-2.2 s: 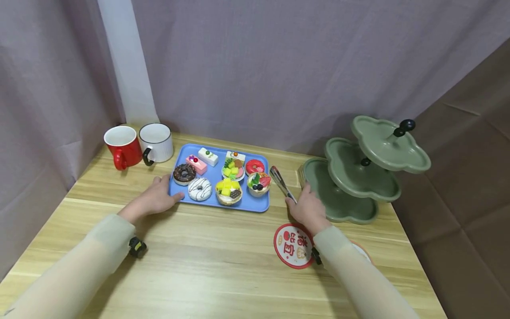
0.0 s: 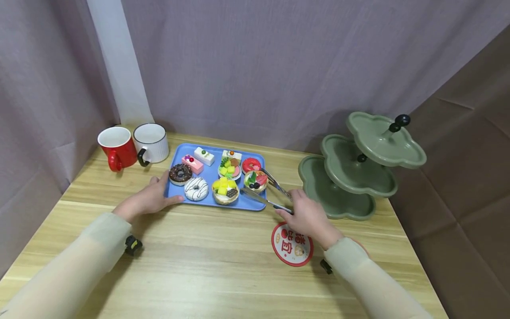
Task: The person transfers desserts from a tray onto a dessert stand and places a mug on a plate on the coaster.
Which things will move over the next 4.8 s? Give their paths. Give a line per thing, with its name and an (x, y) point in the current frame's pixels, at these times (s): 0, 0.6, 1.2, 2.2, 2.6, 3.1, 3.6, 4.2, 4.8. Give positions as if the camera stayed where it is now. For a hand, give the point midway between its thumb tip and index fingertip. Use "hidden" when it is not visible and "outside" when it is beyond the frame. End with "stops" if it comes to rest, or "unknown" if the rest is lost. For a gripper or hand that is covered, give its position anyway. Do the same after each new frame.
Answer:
metal serving tongs: (273, 194) (272, 193) (272, 194) (275, 193) (282, 188) (305, 184) (319, 183) (324, 181) (324, 176)
red and dark berry tart: (255, 182) (255, 182) (255, 181) (258, 180) (266, 174) (292, 167) (312, 166) (315, 166) (317, 162)
right hand: (290, 202) (290, 201) (291, 202) (293, 201) (299, 198) (319, 193) (333, 195) (337, 196) (338, 188)

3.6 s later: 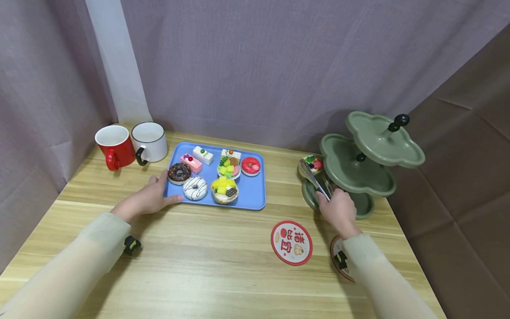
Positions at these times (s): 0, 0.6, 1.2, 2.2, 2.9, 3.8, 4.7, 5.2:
metal serving tongs: (319, 183) (323, 180) (324, 176) (326, 183) (315, 187) (258, 204) (245, 202) (242, 201)
right hand: (333, 195) (336, 196) (337, 187) (345, 196) (329, 201) (279, 214) (265, 211) (261, 210)

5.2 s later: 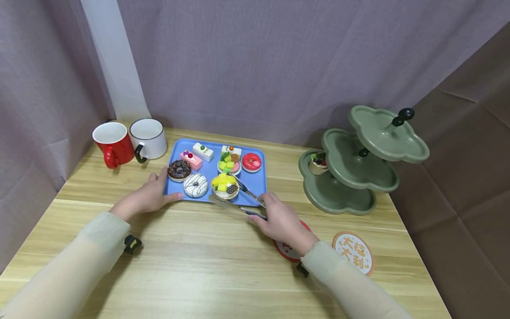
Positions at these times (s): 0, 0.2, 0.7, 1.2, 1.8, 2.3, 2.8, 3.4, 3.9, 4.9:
metal serving tongs: (243, 198) (243, 199) (244, 198) (244, 198) (246, 198) (274, 196) (315, 193) (336, 198) (355, 202) (374, 202)
yellow mango tart: (226, 186) (226, 186) (225, 186) (224, 186) (227, 185) (255, 180) (298, 176) (322, 178) (338, 187) (359, 191)
right hand: (263, 207) (263, 207) (263, 207) (264, 207) (267, 206) (293, 207) (331, 207) (352, 210) (370, 214) (387, 213)

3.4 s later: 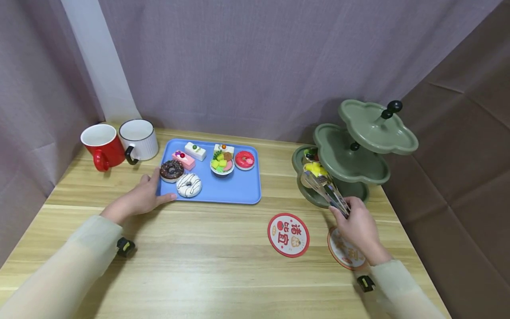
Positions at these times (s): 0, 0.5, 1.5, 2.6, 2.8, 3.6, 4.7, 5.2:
metal serving tongs: (329, 192) (348, 196) (366, 195) (373, 199) (375, 201) (366, 205) (337, 201) (324, 197)
yellow mango tart: (315, 174) (330, 182) (351, 185) stops
right hand: (345, 204) (362, 207) (379, 206) (385, 211) (387, 214) (377, 219) (353, 215) (339, 211)

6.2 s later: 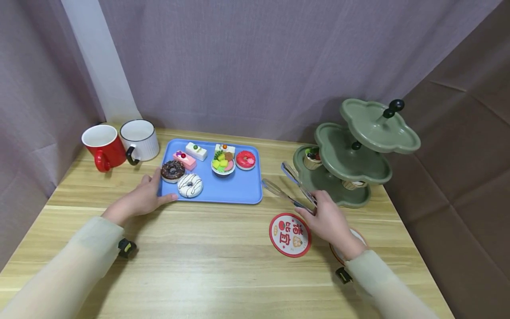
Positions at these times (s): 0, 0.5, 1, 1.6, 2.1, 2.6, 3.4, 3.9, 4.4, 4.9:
metal serving tongs: (292, 191) (270, 185) (253, 181) (241, 177) (238, 175) (239, 175) (239, 174) (240, 174) (244, 173) (264, 176)
green, yellow and pink fruit tart: (223, 162) (223, 162) (223, 162) (223, 162) (223, 162) (223, 163) (223, 163) (224, 163) (228, 162) (245, 162)
right hand: (311, 202) (289, 194) (273, 190) (260, 184) (256, 182) (257, 182) (258, 183) (258, 183) (263, 182) (280, 185)

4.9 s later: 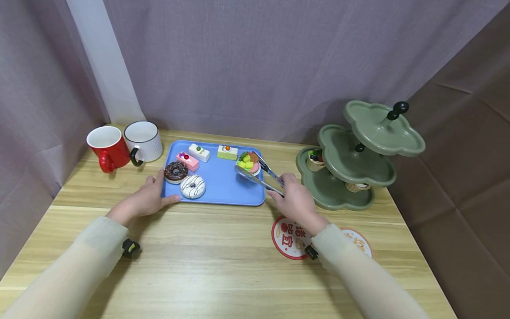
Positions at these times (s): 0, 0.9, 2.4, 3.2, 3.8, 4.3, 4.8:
metal serving tongs: (266, 177) (311, 183) (344, 197) (343, 198) (346, 199) (346, 198) (341, 194)
green, yellow and pink fruit tart: (248, 164) (297, 168) (331, 181) stops
right hand: (283, 187) (327, 193) (360, 207) (360, 208) (362, 209) (362, 208) (357, 204)

